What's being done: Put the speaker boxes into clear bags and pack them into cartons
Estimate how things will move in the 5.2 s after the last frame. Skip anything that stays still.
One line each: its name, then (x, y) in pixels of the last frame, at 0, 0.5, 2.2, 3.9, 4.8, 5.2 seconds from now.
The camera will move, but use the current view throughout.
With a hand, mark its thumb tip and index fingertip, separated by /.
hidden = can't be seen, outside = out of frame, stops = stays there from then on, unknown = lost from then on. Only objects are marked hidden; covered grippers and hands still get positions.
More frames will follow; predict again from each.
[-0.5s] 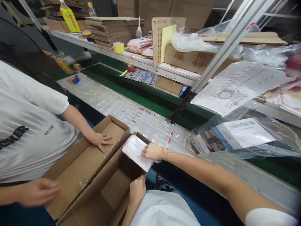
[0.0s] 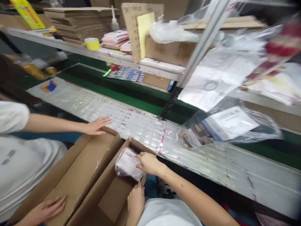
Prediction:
bagged white speaker box: (129, 163) (134, 158) (134, 158) (134, 158) (134, 158) (131, 160)
bagged white speaker box: (221, 127) (225, 123) (134, 194) (121, 177) (120, 194) (120, 188)
open brown cardboard carton: (113, 191) (106, 212) stops
left hand: (142, 188)/(142, 185) (171, 159)/(166, 154) outside (112, 180)/(113, 178) (114, 200)/(113, 186) (118, 186)/(107, 197)
right hand: (136, 167)/(137, 159) (249, 134)/(249, 114) unknown

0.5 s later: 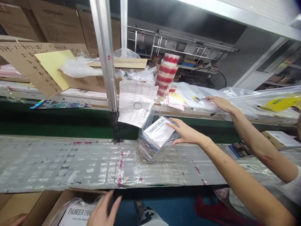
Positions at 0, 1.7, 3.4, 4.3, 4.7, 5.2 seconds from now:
bagged white speaker box: (78, 215) (78, 215) (78, 215) (78, 215) outside outside
bagged white speaker box: (156, 137) outside outside outside outside outside

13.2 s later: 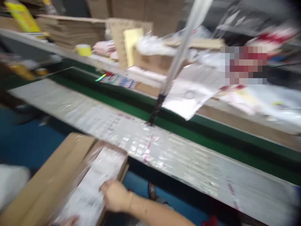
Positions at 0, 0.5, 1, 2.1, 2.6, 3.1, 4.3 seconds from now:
bagged white speaker box: (82, 207) hidden hidden hidden hidden (118, 176) hidden
clear plastic bag: hidden hidden outside (300, 141) (258, 168) (210, 200) (294, 196)
right hand: (105, 200)/(102, 193) (233, 142)/(226, 137) (296, 109)/(291, 110) outside unknown

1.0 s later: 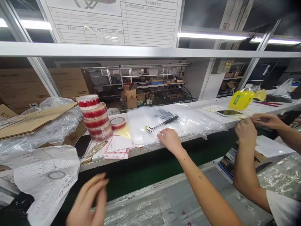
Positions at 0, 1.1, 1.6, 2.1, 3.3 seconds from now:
clear plastic bag: (172, 124) (173, 164) outside outside outside
left hand: (109, 172)/(110, 167) (146, 126)/(142, 122) (156, 209)/(160, 199) outside outside
right hand: (159, 133)/(160, 132) (241, 163)/(234, 147) unknown

